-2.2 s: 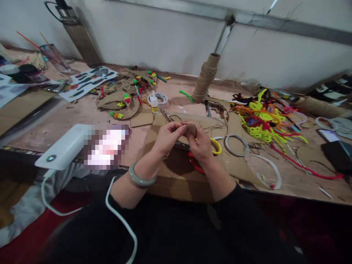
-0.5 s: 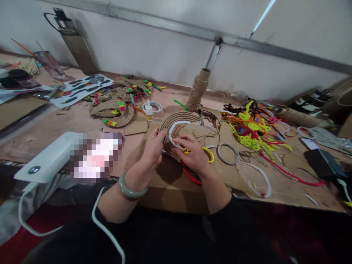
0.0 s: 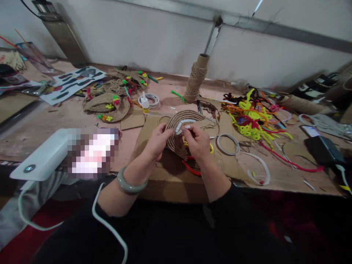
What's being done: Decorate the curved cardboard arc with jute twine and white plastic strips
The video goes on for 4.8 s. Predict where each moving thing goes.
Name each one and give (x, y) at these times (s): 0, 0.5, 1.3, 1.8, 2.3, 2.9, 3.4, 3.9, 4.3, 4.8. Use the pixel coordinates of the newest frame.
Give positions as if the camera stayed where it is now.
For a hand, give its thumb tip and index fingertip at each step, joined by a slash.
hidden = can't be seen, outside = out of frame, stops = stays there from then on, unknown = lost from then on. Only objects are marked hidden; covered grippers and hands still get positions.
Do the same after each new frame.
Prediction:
twine-covered cardboard arc: (175, 121) (175, 121) (172, 117) (158, 117) (156, 119) (174, 122) (162, 127) (163, 128) (162, 129) (165, 132)
white plastic strip: (181, 124) (184, 123) (178, 121) (163, 114) (161, 113) (181, 123) (167, 130) (173, 129) (181, 125) (213, 117)
right hand: (183, 129)/(181, 131) (197, 120)/(196, 124) (189, 123)/(190, 126) (177, 130)/(177, 127) (176, 129)/(175, 126) (181, 127)/(183, 130) (175, 139)/(170, 133) (177, 132)/(173, 133) (185, 125)/(185, 127) (213, 114)/(210, 118)

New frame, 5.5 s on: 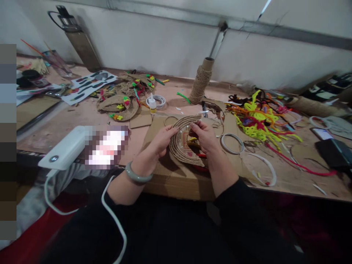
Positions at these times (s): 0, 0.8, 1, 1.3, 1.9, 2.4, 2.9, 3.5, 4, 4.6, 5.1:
twine-covered cardboard arc: (175, 136) (172, 134) (176, 128) (186, 116) (187, 117) (191, 113) (189, 109) (191, 124) (188, 123) (181, 117) (182, 125)
jute twine strand: hidden hidden hidden hidden hidden hidden hidden hidden hidden (199, 127) (216, 125)
left hand: (183, 129)/(182, 129) (181, 127)/(181, 128) (181, 125)/(181, 127) (185, 131)/(181, 131) (186, 132)/(182, 132) (184, 127)/(181, 130) (170, 122)/(168, 122) (171, 118)/(169, 122) (172, 118)/(171, 121) (160, 116)/(161, 118) (162, 119)/(164, 121)
right hand: (189, 123)/(190, 126) (187, 128)/(188, 134) (187, 126)/(189, 131) (198, 118)/(197, 126) (191, 123)/(189, 127) (192, 121)/(194, 127) (184, 133)/(181, 133) (197, 122)/(194, 123) (195, 122)/(194, 124) (201, 117)/(199, 118) (223, 115)/(219, 114)

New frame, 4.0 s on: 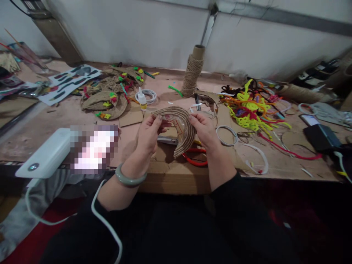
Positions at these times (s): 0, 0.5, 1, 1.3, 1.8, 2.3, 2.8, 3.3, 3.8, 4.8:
twine-covered cardboard arc: (180, 117) (172, 112) (174, 120) (179, 127) (182, 130) (183, 133) (174, 126) (173, 124) (173, 126) (175, 128)
jute twine strand: hidden (192, 122) (209, 118) (195, 126) (193, 109) (190, 121) (219, 121) (231, 118) (211, 123) (222, 102)
left hand: (162, 113)/(162, 117) (150, 112)/(152, 114) (152, 115)/(155, 117) (159, 118)/(160, 121) (166, 121)/(166, 124) (165, 121)/(164, 122) (153, 114)/(153, 117) (150, 115)/(150, 117) (151, 115)/(151, 117) (155, 117)/(155, 118)
right hand: (187, 116)/(186, 118) (193, 111)/(191, 112) (216, 107)/(212, 107) (196, 126)/(198, 129) (198, 116)/(195, 119) (184, 129)/(178, 130) (235, 125)/(230, 123) (268, 100)/(258, 104) (212, 161)/(199, 144) (257, 88)/(250, 86)

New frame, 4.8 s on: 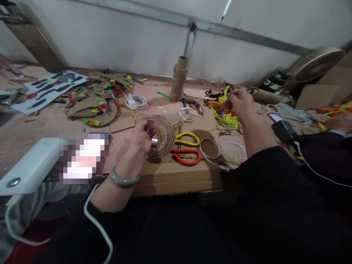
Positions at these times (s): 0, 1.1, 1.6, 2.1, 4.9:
twine-covered cardboard arc: (167, 131) (165, 132) (168, 134) hidden (165, 138)
jute twine strand: (206, 106) hidden (163, 114) (186, 103) (179, 125)

